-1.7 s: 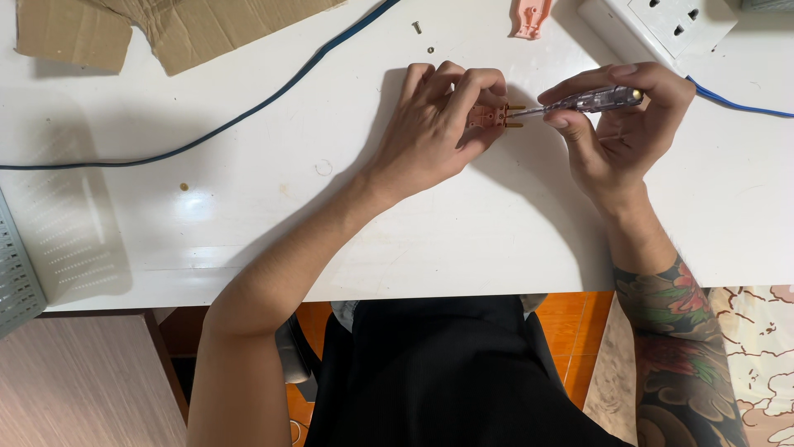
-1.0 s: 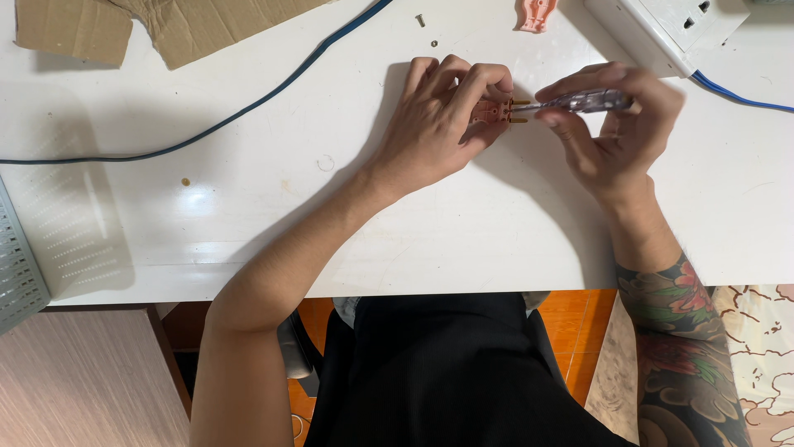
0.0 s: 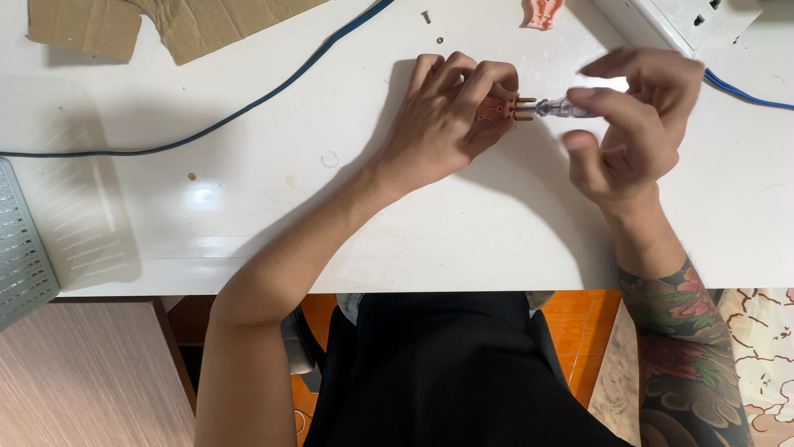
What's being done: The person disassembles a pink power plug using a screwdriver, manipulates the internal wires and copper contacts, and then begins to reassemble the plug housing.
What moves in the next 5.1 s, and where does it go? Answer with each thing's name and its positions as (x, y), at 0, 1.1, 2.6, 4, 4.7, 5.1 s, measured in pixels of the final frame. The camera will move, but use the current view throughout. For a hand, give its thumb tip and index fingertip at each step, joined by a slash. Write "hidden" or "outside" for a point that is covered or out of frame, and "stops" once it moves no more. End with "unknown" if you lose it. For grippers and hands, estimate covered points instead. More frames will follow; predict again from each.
right hand: (580, 137)/(578, 91) (566, 105)/(583, 117) (557, 117)/(574, 105) (575, 125)/(576, 102) (554, 136)/(570, 95) (565, 131)/(579, 83)

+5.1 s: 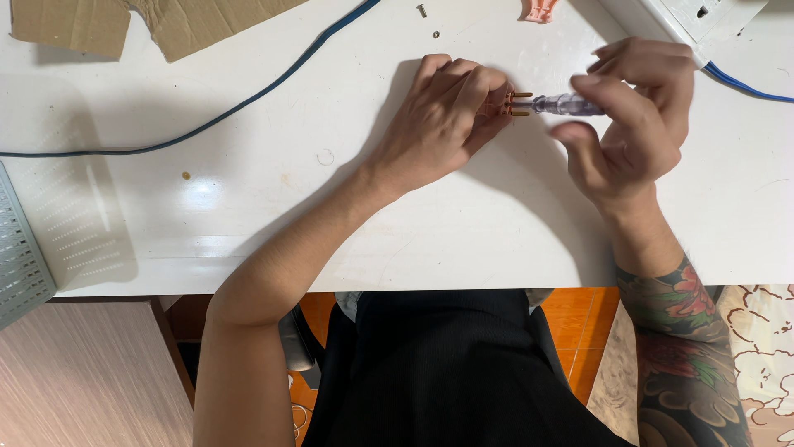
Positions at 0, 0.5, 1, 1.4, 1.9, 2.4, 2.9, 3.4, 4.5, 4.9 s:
clear-handled tester screwdriver: (557, 104) (553, 107) (555, 100) (557, 107) (555, 103) (554, 105) (643, 81) (601, 43) (521, 38) (514, 51)
pink plug cover: (538, 10) (538, 10) (538, 10) (538, 10) (538, 10) (538, 10) (538, 10) (538, 10) (538, 10) outside
left hand: (516, 116)/(504, 92) (513, 115)/(501, 98) (512, 113)/(501, 97) (511, 116)/(499, 96) (511, 110)/(502, 98) (507, 110)/(501, 98) (462, 100)/(478, 111) (510, 107)/(495, 63) (503, 113)/(516, 72) (501, 118)/(511, 66)
right hand: (564, 129)/(579, 79) (599, 116)/(585, 87) (577, 98)/(585, 89) (560, 134)/(575, 83) (589, 110)/(581, 82) (576, 120)/(577, 84) (686, 75)/(682, 39) (644, 34)/(649, 49) (544, 16)/outside (547, 1)/outside

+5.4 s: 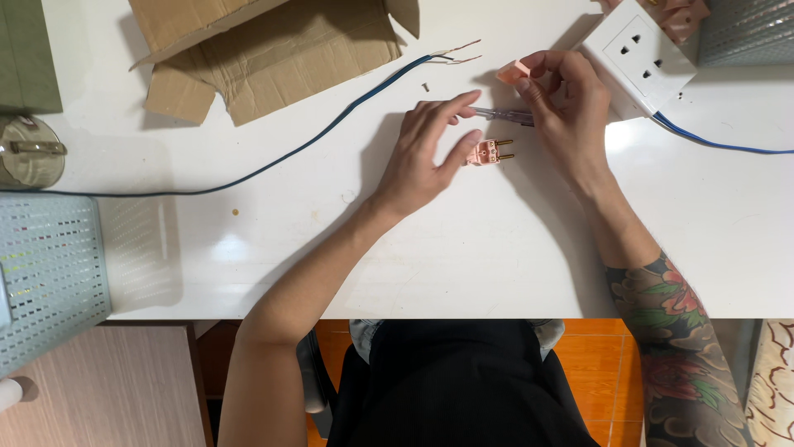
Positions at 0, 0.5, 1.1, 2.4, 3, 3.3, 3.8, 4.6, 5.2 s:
pink plug cover: (514, 73) (480, 138) (488, 150) (480, 154) (476, 153) (476, 155) (483, 156) (474, 145) (477, 147)
left hand: (475, 135)/(475, 97) (484, 159)/(481, 116) (490, 158)/(485, 134) (478, 160)/(483, 118) (431, 101)/(435, 77) (438, 94)/(444, 80) (488, 153)/(490, 136) (476, 153)/(494, 148) (476, 150)/(485, 131)
right hand: (520, 78)/(526, 68) (515, 123)/(530, 95) (528, 121)/(521, 122) (491, 168)/(492, 138) (482, 166)/(489, 137) (480, 174)/(485, 136) (490, 177)/(492, 125) (495, 164)/(493, 123) (482, 153)/(489, 124)

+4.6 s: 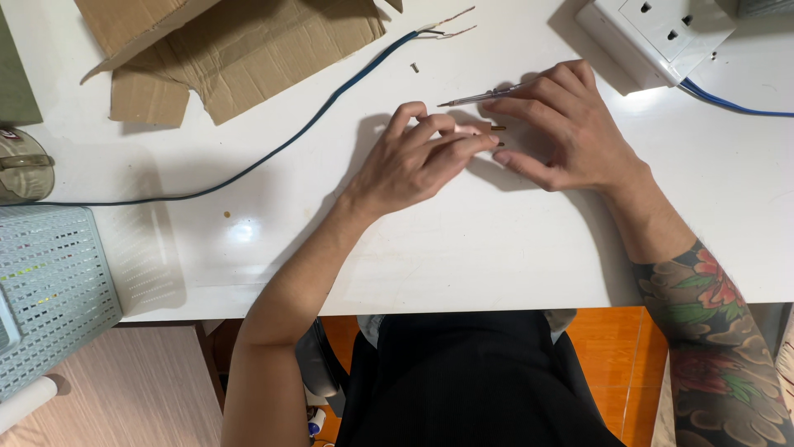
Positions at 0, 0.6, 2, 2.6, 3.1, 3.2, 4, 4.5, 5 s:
left hand: (473, 140)/(491, 136) (473, 137)/(480, 117) (469, 146)/(458, 123) (468, 146)/(458, 120) (467, 137)/(474, 132) (467, 136)/(466, 133) (467, 134)/(466, 119) (480, 153)/(475, 108) (474, 142)/(476, 112)
right hand: (494, 153)/(489, 106) (480, 139)/(486, 107) (493, 150)/(494, 114) (485, 151)/(482, 111) stops

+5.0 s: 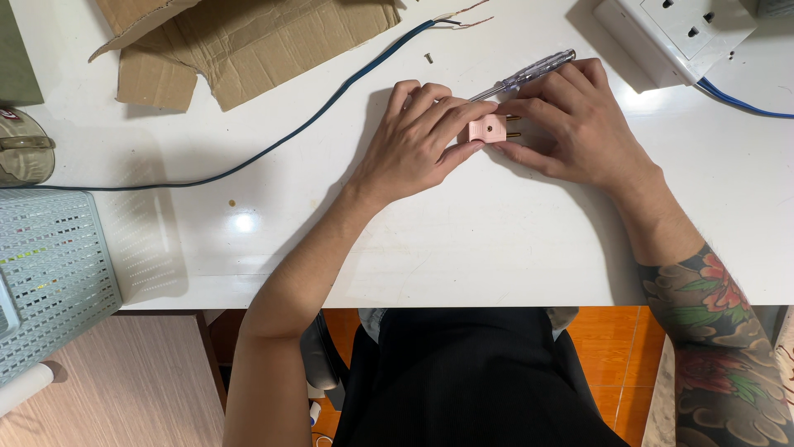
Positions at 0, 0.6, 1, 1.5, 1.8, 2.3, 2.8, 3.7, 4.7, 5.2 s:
clear-handled tester screwdriver: (520, 78) (520, 78) (520, 78) (520, 78) (520, 78) (520, 78) (520, 78) (520, 78) (520, 82) (543, 89)
pink plug body with brass prongs: (494, 128) (497, 133) (501, 151) (488, 161) (490, 152) (493, 111) (503, 110) (501, 109) (463, 74) (436, 62)
pink plug cover: (488, 128) (493, 132) (497, 151) (485, 161) (487, 152) (489, 109) (499, 108) (497, 109) (458, 77) (431, 64)
small metal screw: (428, 58) (428, 58) (428, 58) (458, 85) (478, 102) (513, 133) hidden hidden hidden hidden
left hand: (487, 137)/(492, 105) (486, 136)/(488, 127) (487, 157)/(497, 145) (483, 155)/(474, 157) (483, 151)/(483, 144) (477, 128)/(480, 109) (492, 133)/(493, 107) (489, 135)/(492, 111) (452, 97)/(458, 90) (434, 85)/(430, 64)
right hand: (495, 143)/(505, 109) (497, 148)/(507, 111) (458, 59)/(457, 54) (428, 46)/(432, 51) (458, 46)/(457, 39) (521, 134)/(528, 128) (508, 127)/(515, 124) (509, 122)/(518, 122) (536, 85)/(552, 37) (550, 107)/(568, 86)

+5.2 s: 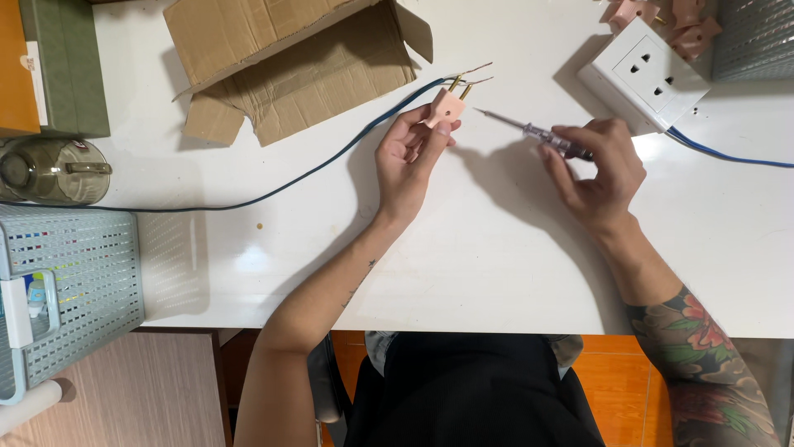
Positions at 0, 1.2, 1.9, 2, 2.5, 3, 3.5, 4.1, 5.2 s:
clear-handled tester screwdriver: (536, 132) (517, 155) (510, 159) (511, 156) (518, 150) (522, 168) (528, 171) stops
pink plug body with brass prongs: (447, 108) (459, 113) (458, 115) (457, 116) (466, 131) (473, 165) (477, 179) stops
pink plug cover: (443, 109) (456, 115) (455, 115) (453, 117) (462, 133) (469, 166) (475, 179) stops
left hand: (445, 125)/(442, 110) (458, 135)/(450, 118) (456, 137)/(449, 124) (456, 137)/(446, 123) (459, 145)/(452, 130) (459, 163)/(459, 171) (460, 183)/(461, 187) stops
right hand: (542, 146)/(556, 129) (524, 163)/(535, 153) (521, 166)/(531, 157) (521, 167)/(531, 153) (518, 158)/(532, 147) (514, 177)/(516, 167) (524, 175)/(517, 168) (535, 178)/(519, 168) (520, 177)/(527, 165)

